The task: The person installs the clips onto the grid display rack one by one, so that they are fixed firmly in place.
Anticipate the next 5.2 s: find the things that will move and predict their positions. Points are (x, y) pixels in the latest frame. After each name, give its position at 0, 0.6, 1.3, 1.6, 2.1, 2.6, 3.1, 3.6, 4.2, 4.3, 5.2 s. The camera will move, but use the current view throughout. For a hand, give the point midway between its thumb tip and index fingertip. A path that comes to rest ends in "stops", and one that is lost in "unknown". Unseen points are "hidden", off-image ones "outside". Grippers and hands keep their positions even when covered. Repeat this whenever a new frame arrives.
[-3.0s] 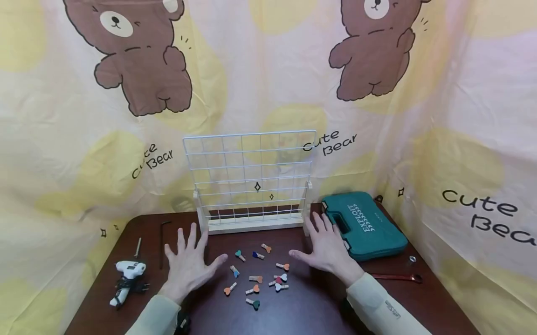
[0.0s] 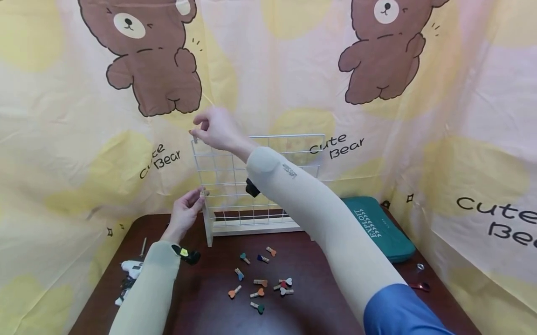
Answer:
orange heart clip: (272, 251) (272, 251) (270, 251) (265, 230) (224, 141) (205, 135) stops
white heart clip: (286, 281) (286, 281) (286, 281) (286, 281) hidden hidden hidden hidden (287, 281) (287, 280) (261, 182)
right hand: (197, 129) (258, 204) (277, 252) (268, 229) (224, 139) (208, 129) (205, 132) (248, 169) (292, 278) (292, 282) (262, 184)

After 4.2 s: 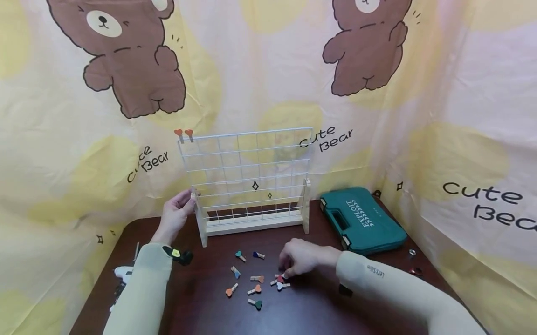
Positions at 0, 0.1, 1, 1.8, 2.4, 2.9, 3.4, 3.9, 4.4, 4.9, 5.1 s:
white heart clip: (282, 276) (281, 275) (250, 180) (199, 135) stops
red heart clip: (277, 280) (277, 280) (277, 280) (277, 280) (277, 280) (277, 280) (274, 281) (263, 252) (223, 133) (212, 134) (211, 133)
right hand: (286, 273) (286, 277) (251, 181) (200, 130) (217, 139) (259, 239) (279, 282) (268, 253) (225, 135) (214, 131) (215, 126)

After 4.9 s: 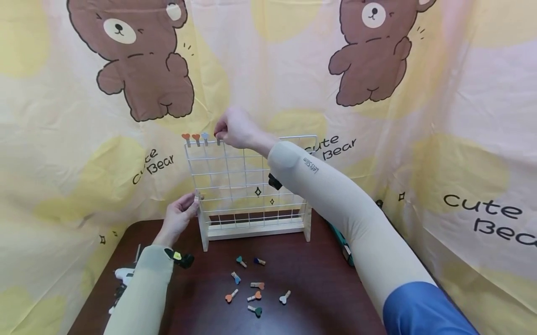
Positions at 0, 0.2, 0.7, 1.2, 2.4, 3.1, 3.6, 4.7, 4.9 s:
navy heart clip: (259, 262) (259, 262) (259, 262) (257, 261) (228, 137) stops
white heart clip: (284, 298) (284, 298) (284, 298) (284, 298) (284, 298) (284, 298) (283, 299) (248, 145) (240, 131)
right hand: (221, 136) (222, 131) (251, 226) (260, 262) (228, 135) (251, 182) (281, 290) (250, 144) (242, 129)

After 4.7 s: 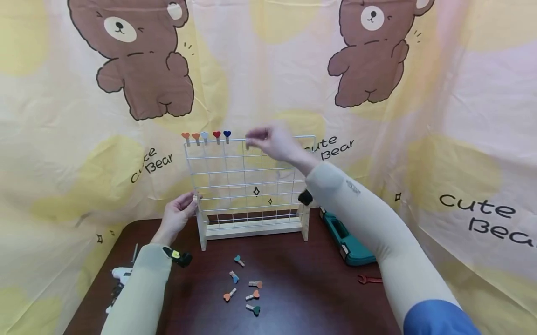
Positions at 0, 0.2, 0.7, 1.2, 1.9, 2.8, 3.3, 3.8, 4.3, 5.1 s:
white heart clip: (248, 144) (239, 131) (237, 136) stops
salmon pink heart clip: (256, 284) (256, 284) (256, 284) (256, 284) (254, 285) (254, 147) (247, 136) stops
orange heart clip: (253, 295) (253, 295) (253, 295) (253, 295) (253, 295) (253, 295) (253, 295) (253, 295) (253, 295) (256, 238)
right hand: (249, 143) (242, 128) (239, 131) (248, 221) (259, 287) (256, 145) (251, 132) (251, 155) (258, 285) (259, 238)

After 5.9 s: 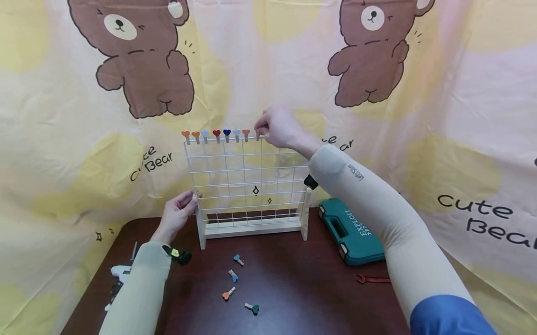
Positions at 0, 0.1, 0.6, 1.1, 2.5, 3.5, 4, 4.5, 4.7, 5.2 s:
dark green heart clip: (253, 308) (253, 308) (253, 308) (251, 306) (272, 132) (265, 133) stops
teal heart clip: (238, 259) (238, 259) (238, 259) (238, 259) (238, 259) (238, 259) (237, 258) (252, 200) (268, 158) (276, 133)
right hand: (262, 131) (262, 132) (259, 187) (259, 307) (273, 135) (250, 205) (238, 257) (253, 206) (268, 158) (277, 133)

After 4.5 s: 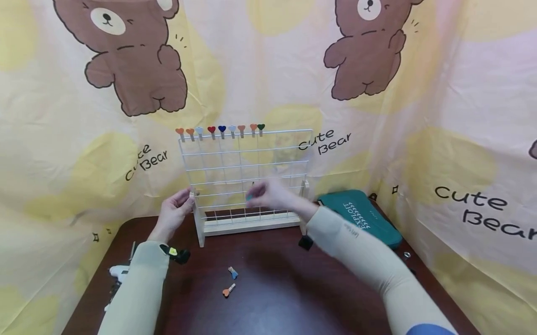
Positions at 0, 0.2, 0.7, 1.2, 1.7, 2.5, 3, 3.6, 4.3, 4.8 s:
teal heart clip: (249, 197) (264, 154) (272, 129) stops
light blue heart clip: (233, 273) (233, 273) (233, 273) (233, 273) (232, 271) (263, 201) (288, 121) (283, 128) stops
orange heart clip: (228, 290) (228, 290) (228, 290) (228, 290) (228, 290) (228, 290) (228, 290) (228, 290) (235, 285) (239, 282)
right hand: (250, 203) (264, 154) (273, 128) (262, 163) (236, 269) (264, 203) (289, 120) (283, 131) (226, 294) (245, 283)

